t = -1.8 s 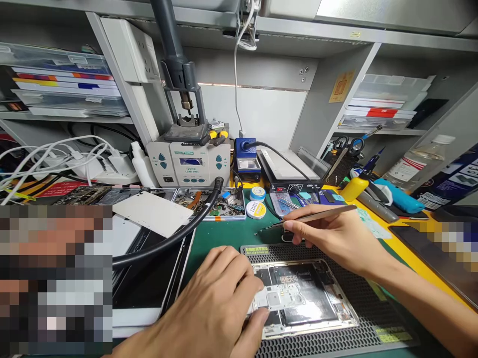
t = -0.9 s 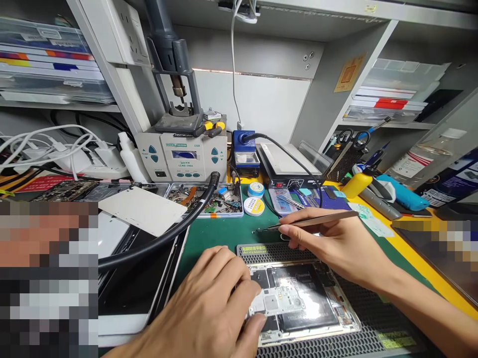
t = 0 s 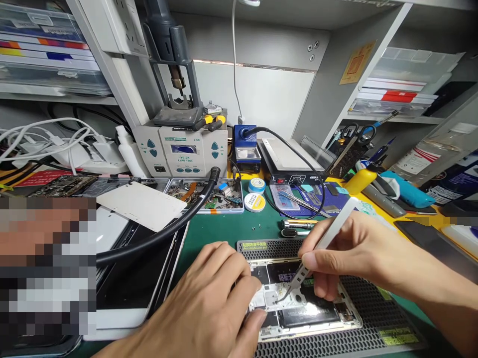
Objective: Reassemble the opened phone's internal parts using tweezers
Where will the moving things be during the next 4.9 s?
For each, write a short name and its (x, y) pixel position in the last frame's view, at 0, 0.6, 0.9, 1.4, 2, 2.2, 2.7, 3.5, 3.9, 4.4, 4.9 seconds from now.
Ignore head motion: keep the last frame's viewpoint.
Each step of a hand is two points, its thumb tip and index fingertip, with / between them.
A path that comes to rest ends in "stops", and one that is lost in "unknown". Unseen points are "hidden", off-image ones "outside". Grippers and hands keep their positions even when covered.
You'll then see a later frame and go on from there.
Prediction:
metal tweezers: (319, 249) (317, 248) (316, 249) (320, 252) (324, 251) (324, 251) (327, 254) (319, 248) (323, 248) (327, 253) (329, 254)
left hand: (258, 302)/(258, 298) (253, 300)/(258, 302) (253, 294)/(259, 297) (251, 296)/(258, 301) (253, 300)/(256, 305) (253, 302)/(255, 307) (254, 301)/(258, 304) (252, 304)/(255, 307) (252, 305)/(255, 311) (268, 311)/(258, 297) (251, 301)/(256, 306)
right hand: (303, 273)/(306, 267) (302, 270)/(304, 262) (302, 273)/(305, 264) (303, 267)/(305, 267) (311, 274)/(307, 268) (312, 274)/(307, 266) (311, 278)/(308, 270) (306, 267)/(304, 263) (308, 268)/(307, 264) (313, 279)/(309, 269) (313, 280)/(308, 272)

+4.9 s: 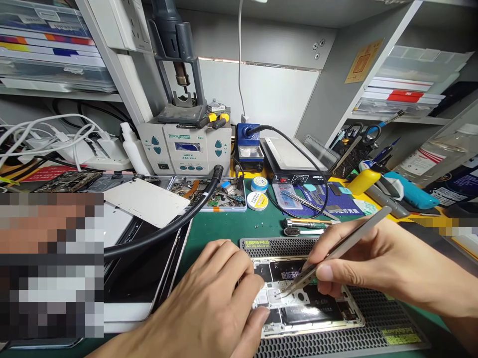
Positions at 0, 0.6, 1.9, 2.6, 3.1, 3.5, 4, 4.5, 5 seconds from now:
metal tweezers: (334, 253) (338, 258) (344, 261) (323, 218) (320, 218) (363, 230) (352, 266) stops
left hand: (255, 298)/(259, 303) (255, 300)/(259, 303) (255, 300)/(259, 301) (254, 298)/(258, 299) (274, 303)/(261, 288) (272, 305)/(260, 290) (255, 299)/(260, 301) (254, 303)/(259, 303) (256, 296)/(261, 296)
right hand: (318, 278)/(312, 270) (317, 289)/(309, 277) (316, 288)/(311, 282) (291, 223)/(290, 220) (288, 224)/(288, 221) (325, 248)/(323, 243) (318, 291)/(316, 292) (317, 289)/(313, 287) (320, 291)/(316, 289)

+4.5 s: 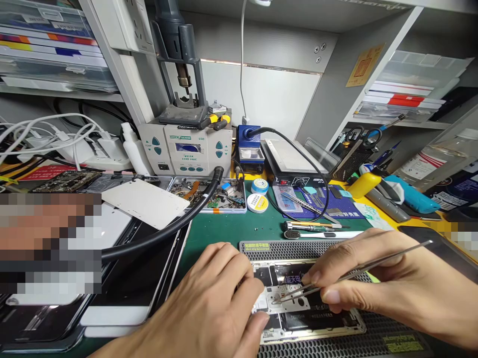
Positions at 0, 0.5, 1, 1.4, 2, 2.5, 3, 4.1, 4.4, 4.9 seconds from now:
metal tweezers: (354, 272) (357, 271) (356, 271) (359, 223) (325, 228) (326, 227) (327, 226) (326, 226) (320, 226) (321, 228)
left hand: (254, 308)/(258, 308) (255, 300)/(260, 301) (257, 307)/(259, 306) (253, 307)/(257, 308) (253, 304)/(258, 304) (254, 304)/(259, 306) (254, 300)/(261, 301) (254, 309)/(243, 285) (257, 300)/(259, 290) (254, 293)/(266, 297)
right hand: (317, 295)/(314, 292) (321, 297)/(317, 294) (320, 297)/(318, 295) (315, 235)/(312, 233) (295, 231)/(289, 230) (293, 230)/(291, 229) stops

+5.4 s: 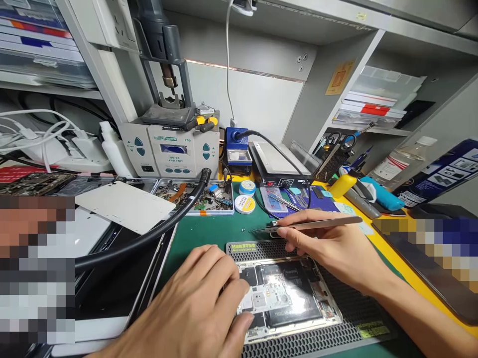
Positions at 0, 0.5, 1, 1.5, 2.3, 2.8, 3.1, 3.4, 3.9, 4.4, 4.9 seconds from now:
metal tweezers: (308, 225) (304, 229) (305, 224) (302, 227) (320, 255) (318, 255) (325, 250) (313, 223) (298, 227) (309, 220) (318, 254)
left hand: (240, 299)/(248, 299) (238, 301)/(245, 306) (239, 298)/(248, 297) (237, 300)/(244, 302) (244, 304)/(242, 305) (236, 300)/(241, 306) (238, 302)/(242, 308) (239, 305)/(244, 307) stops
right hand: (277, 229)/(276, 228) (276, 231)/(275, 233) (276, 229)/(276, 229) (274, 230)/(272, 230) (301, 273)/(300, 273) (299, 272)/(298, 272) (302, 262)/(298, 258) (280, 229)/(279, 225) (269, 230)/(268, 228) (285, 229)/(284, 227) (300, 275)/(297, 270)

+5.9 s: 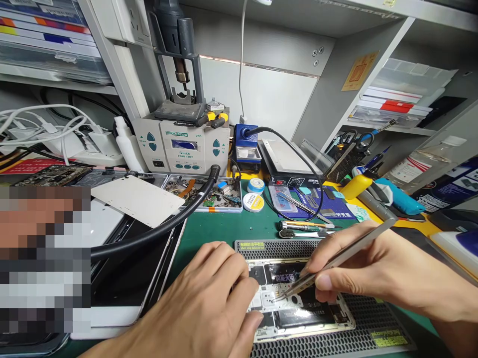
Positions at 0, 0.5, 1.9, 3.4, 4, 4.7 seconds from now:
metal tweezers: (337, 260) (333, 256) (343, 263) (310, 229) stops
right hand: (317, 290)/(311, 278) (315, 284)/(311, 274) (315, 289)/(312, 286) (280, 231)/(278, 230) stops

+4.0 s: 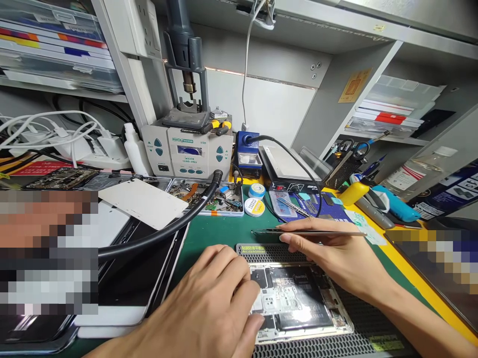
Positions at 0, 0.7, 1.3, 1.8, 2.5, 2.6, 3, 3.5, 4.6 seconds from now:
metal tweezers: (311, 233) (310, 232) (338, 267) (336, 270) (319, 233) (312, 235) (312, 235) (309, 240) (308, 236)
right hand: (282, 234)/(278, 232) (282, 233)/(280, 231) (311, 290)/(308, 283) (305, 290)/(301, 287) (289, 235)/(287, 231) (283, 236)/(281, 234) (282, 237)/(279, 234) (284, 239)/(275, 237) (279, 238)/(274, 232)

